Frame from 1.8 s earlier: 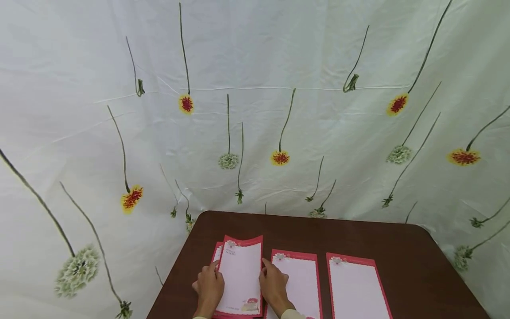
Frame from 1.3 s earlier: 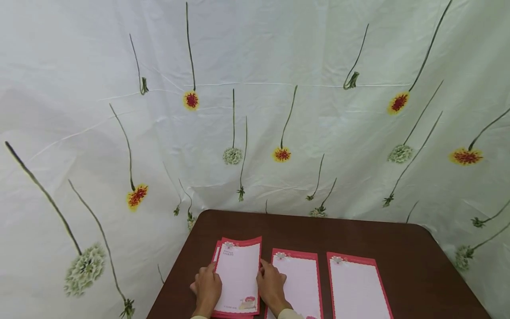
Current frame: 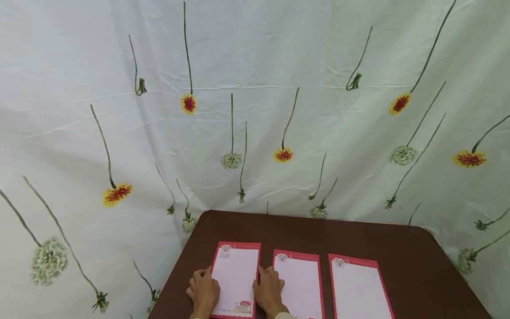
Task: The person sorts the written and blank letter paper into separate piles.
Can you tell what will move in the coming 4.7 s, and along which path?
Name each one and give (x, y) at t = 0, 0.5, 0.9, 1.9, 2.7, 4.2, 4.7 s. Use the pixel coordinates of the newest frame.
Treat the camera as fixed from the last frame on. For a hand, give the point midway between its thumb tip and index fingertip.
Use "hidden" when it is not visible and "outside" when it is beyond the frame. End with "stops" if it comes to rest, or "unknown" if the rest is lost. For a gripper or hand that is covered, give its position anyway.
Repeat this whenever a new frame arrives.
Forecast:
blank red-bordered letter paper: (298, 288) (298, 288) (298, 288) (298, 288) (298, 288) (308, 284) (327, 284)
left hand: (201, 274) (207, 269) (230, 266) (261, 279) (263, 282) (275, 275) (293, 277)
right hand: (246, 273) (255, 264) (279, 263) (309, 281) (308, 284) (320, 272) (339, 273)

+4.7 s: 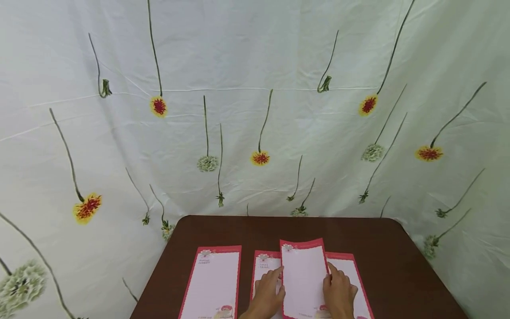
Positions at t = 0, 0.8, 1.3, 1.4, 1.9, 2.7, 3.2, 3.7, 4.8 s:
blank red-bordered letter paper: (305, 281) (330, 284) (335, 286) (336, 287) (337, 288) stops
left hand: (274, 277) (303, 291) unknown
right hand: (318, 269) (344, 275) (349, 279) (350, 279) (352, 283) (353, 286) (352, 282) (320, 269) (288, 280)

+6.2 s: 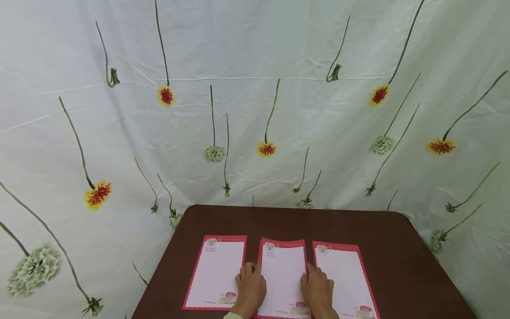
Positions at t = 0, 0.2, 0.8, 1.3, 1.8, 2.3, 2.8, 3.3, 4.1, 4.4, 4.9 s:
written red-bordered letter paper: (283, 277) (283, 276) (271, 267) (257, 265) (245, 265) (232, 266) (225, 268) (222, 269) stops
left hand: (252, 268) (251, 265) (238, 258) (225, 256) (213, 256) (200, 258) (191, 260) (188, 261) stops
right hand: (296, 269) (296, 266) (283, 257) (269, 253) (257, 253) (245, 256) (236, 257) (232, 259) (232, 263) (232, 263) (235, 260)

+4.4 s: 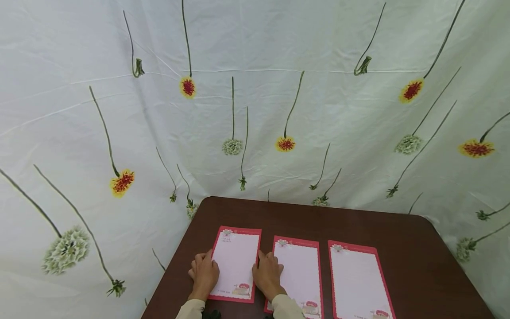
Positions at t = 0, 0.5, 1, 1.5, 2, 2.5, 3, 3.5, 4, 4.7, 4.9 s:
blank red-bordered letter paper: (296, 276) (296, 276) (296, 276) (296, 276) (296, 276) (296, 276) (295, 277) (299, 275) (313, 270) (344, 274) (348, 275)
left hand: (203, 255) (204, 254) (226, 250) (254, 257) (262, 265) (263, 267) (264, 266) (267, 263) (280, 261) (310, 273) (315, 276)
right hand: (246, 257) (249, 253) (275, 248) (304, 260) (309, 269) (308, 269) (306, 268) (311, 262) (326, 257) (356, 263) (362, 265)

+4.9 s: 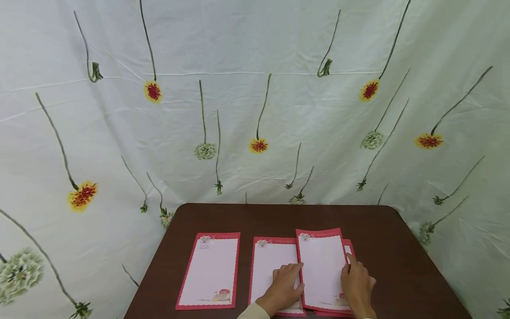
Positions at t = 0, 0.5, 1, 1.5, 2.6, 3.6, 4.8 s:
blank red-bordered letter paper: (324, 269) (329, 272) (332, 274) (333, 274) stops
left hand: (294, 274) (302, 278) (305, 281) (306, 284) (307, 288) (271, 265) (247, 270)
right hand: (337, 258) (344, 262) (346, 263) (347, 265) (347, 271) (308, 258) (288, 268)

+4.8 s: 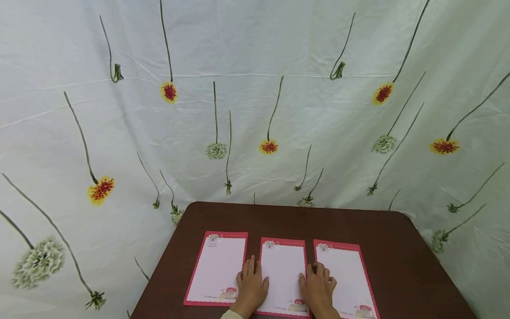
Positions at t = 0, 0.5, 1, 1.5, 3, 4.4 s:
left hand: (254, 270) (253, 267) (253, 265) (253, 264) (245, 261) (248, 260)

